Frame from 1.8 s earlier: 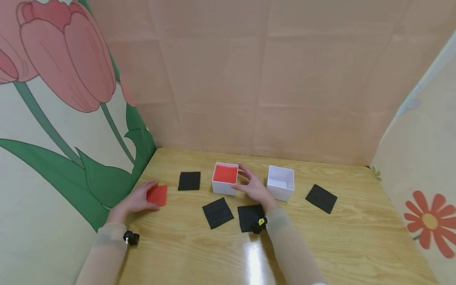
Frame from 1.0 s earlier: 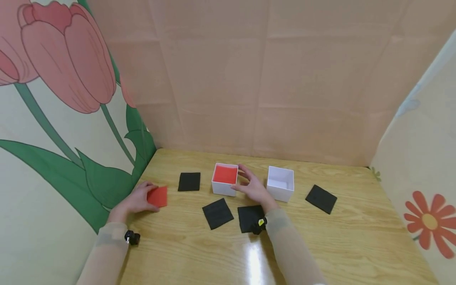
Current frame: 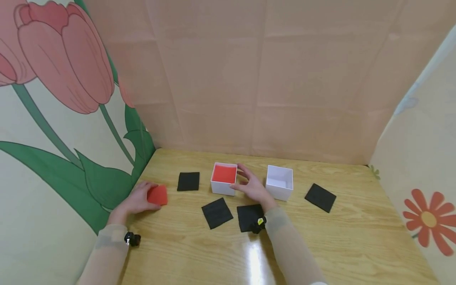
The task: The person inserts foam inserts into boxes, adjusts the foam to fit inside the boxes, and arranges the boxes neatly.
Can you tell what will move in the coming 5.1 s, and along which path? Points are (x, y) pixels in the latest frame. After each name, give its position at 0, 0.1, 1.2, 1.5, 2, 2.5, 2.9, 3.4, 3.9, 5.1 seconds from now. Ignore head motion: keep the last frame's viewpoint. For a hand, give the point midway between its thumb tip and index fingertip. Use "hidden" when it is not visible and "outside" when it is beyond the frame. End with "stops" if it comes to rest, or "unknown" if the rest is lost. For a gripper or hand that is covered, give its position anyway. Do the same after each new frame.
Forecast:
red foam square: (157, 196) (157, 195) (187, 181) (195, 177) (210, 172) (222, 173) (225, 172) stops
left hand: (168, 196) (168, 195) (197, 181) (206, 177) (221, 173) (232, 173) (236, 171) (236, 172) (236, 173) (228, 171)

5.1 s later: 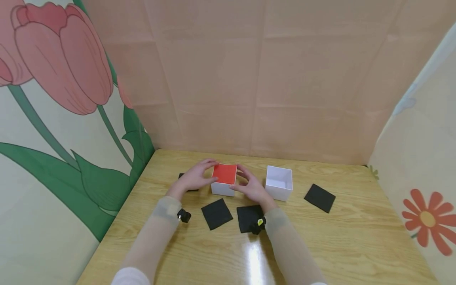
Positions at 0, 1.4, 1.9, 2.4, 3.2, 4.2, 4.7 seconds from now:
left hand: (227, 171) (238, 172) (242, 172) (243, 174) (243, 176) (240, 176) (232, 175)

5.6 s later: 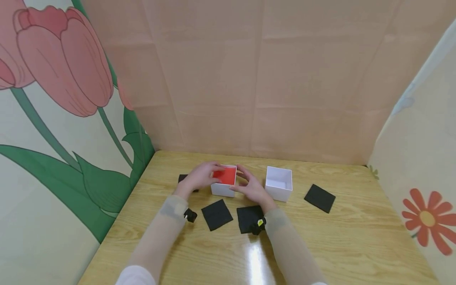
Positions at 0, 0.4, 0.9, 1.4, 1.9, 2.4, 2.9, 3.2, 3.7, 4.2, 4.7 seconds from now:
left hand: (232, 175) (221, 169) (206, 177) (201, 182) (198, 181) (198, 183) (199, 182) (199, 182) (200, 182) (199, 181) (201, 175)
right hand: (242, 175) (242, 175) (246, 176) (263, 180) (297, 172) (298, 177) stops

